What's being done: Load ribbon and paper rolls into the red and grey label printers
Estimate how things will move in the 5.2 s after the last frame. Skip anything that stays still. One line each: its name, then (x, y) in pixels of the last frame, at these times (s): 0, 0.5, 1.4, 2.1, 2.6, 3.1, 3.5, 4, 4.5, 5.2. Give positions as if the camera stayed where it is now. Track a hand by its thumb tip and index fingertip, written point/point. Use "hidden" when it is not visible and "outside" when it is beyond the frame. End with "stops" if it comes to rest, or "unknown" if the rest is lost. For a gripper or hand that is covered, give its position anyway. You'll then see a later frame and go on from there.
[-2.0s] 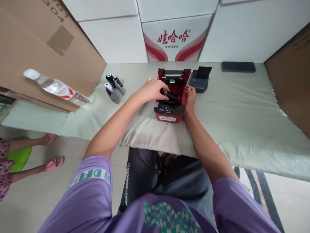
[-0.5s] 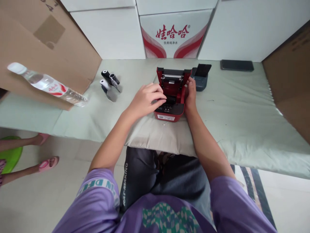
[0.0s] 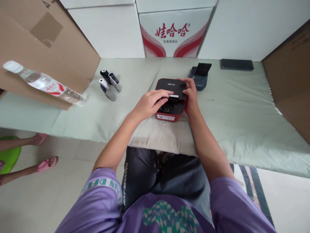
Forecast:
red and black label printer: (170, 101) (169, 101) (168, 101) (168, 65) stops
small grey label printer: (200, 78) (200, 78) (200, 78) (200, 78) (197, 77) (189, 96) (176, 102) (176, 106) stops
left hand: (168, 99)/(171, 100) (160, 83)/(165, 80) (152, 95)/(158, 87) (160, 62)/(161, 54) (150, 79)/(150, 76) (168, 89)/(171, 85) (167, 100)/(172, 92) (167, 101)/(171, 92) (168, 101)/(172, 93) (168, 100)/(174, 91)
right hand: (183, 84)/(182, 83) (180, 88)/(178, 82) (177, 104)/(179, 96) (164, 74)/(175, 59) (188, 84)/(212, 73) (178, 105)/(198, 89) (165, 110)/(184, 99) unknown

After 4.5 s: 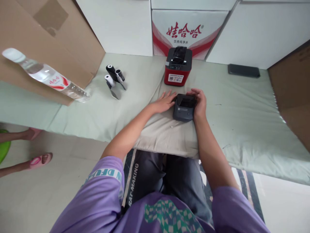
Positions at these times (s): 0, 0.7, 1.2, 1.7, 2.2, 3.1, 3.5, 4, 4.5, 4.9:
black ribbon roll: hidden hidden (184, 103) (183, 101) (186, 101) (124, 69) (130, 72) stops
black roll with white end: (111, 71) (111, 71) (111, 71) (111, 71) (111, 71) (111, 71) (111, 71) (106, 68) (102, 59) (165, 77)
left hand: (175, 103)/(179, 95) (177, 102)/(182, 93) (179, 91)/(170, 98) (180, 102)/(180, 98) (179, 101)/(182, 97) (127, 72)/(125, 64) (133, 74)/(132, 66) (110, 69)/(106, 66) (109, 55)/(99, 57) (159, 75)/(159, 73)
right hand: (198, 93)/(191, 90) (201, 90)/(192, 87) (200, 91)/(197, 87) (200, 90)/(198, 87) (200, 91)/(198, 87) stops

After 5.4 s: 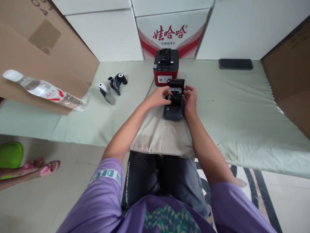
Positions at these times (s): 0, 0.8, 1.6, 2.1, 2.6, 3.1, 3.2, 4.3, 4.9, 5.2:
small grey label printer: (174, 106) (175, 107) (174, 107) (174, 107) (174, 107) (174, 107) (174, 107) (173, 103) (199, 77) (199, 79)
left hand: (168, 102)/(170, 97) (176, 102)/(172, 95) (176, 102)/(171, 102) (173, 104)/(173, 104) (172, 102)/(172, 102) (171, 92)/(172, 92) (172, 100)/(174, 96) (161, 84)/(165, 87) (163, 86)/(165, 88) (157, 81)/(157, 81)
right hand: (187, 89)/(185, 87) (188, 87)/(185, 87) (181, 89)/(183, 87) (174, 97)/(179, 84) (181, 87)/(177, 92) (178, 92)/(177, 93) (180, 95)/(180, 95) (166, 114)/(183, 104) (190, 85)/(206, 79) (185, 69)/(199, 60)

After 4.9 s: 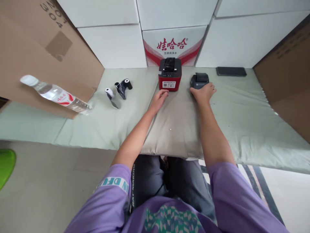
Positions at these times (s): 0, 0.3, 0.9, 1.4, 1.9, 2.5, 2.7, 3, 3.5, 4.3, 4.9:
red and black label printer: (170, 74) (170, 74) (169, 79) (169, 107) stops
black ribbon roll: hidden hidden hidden hidden hidden (169, 106) (169, 106) (169, 106) (167, 101) (127, 87) (135, 90)
left hand: (167, 90)/(169, 92) (162, 86)/(162, 86) (161, 80)/(162, 76) (160, 115)/(159, 104) (155, 111)/(157, 99) (156, 112)/(157, 99) (155, 111)/(158, 100) (161, 102)/(165, 101) (166, 106)/(170, 103) (129, 90)/(131, 84) (114, 80)/(112, 76)
right hand: (191, 90)/(206, 84) (188, 75)/(200, 68) (178, 87)/(177, 76) (178, 118)/(177, 104) (188, 96)/(185, 89) (187, 98)/(181, 91) (188, 97)/(183, 92) (187, 97)/(184, 93) (186, 96)/(183, 94) (185, 95)/(181, 95) (184, 96)/(180, 95)

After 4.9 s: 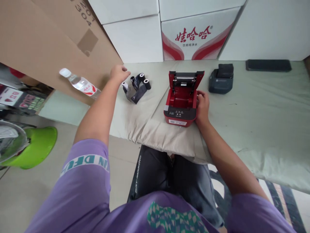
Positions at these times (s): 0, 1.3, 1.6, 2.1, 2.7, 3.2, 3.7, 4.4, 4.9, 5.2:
black ribbon roll: (142, 77) (181, 100) (181, 103) (181, 105) (181, 104) hidden hidden hidden hidden hidden
left hand: (131, 75)/(129, 71) (179, 102)/(181, 99) (177, 102)/(179, 101) (180, 102)/(178, 105) (177, 103)/(175, 105) (179, 101)/(176, 101) (170, 98)/(172, 86) (178, 95)/(182, 88) (178, 96)/(181, 86) (175, 95)/(178, 84)

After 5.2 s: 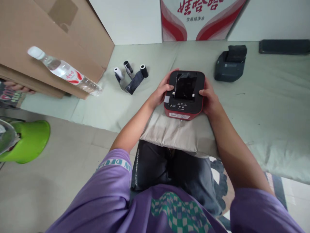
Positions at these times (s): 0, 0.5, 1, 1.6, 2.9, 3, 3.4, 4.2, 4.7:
red and black label printer: (185, 95) (185, 95) (185, 95) (184, 95) (190, 56) stops
left hand: (177, 83)/(181, 70) (177, 83)/(181, 71) (169, 81)/(173, 78) (165, 106)/(175, 76) (188, 62)/(181, 45) (186, 65)/(177, 49) (187, 111)/(187, 98) (216, 200)/(231, 161) (200, 86)/(199, 91)
right hand: (197, 90)/(196, 77) (198, 90)/(196, 76) (192, 98)/(202, 72) (184, 122)/(200, 71) (189, 66)/(206, 41) (193, 67)/(210, 44) (219, 74)/(242, 63) (217, 73)/(241, 63) (212, 77)/(242, 64)

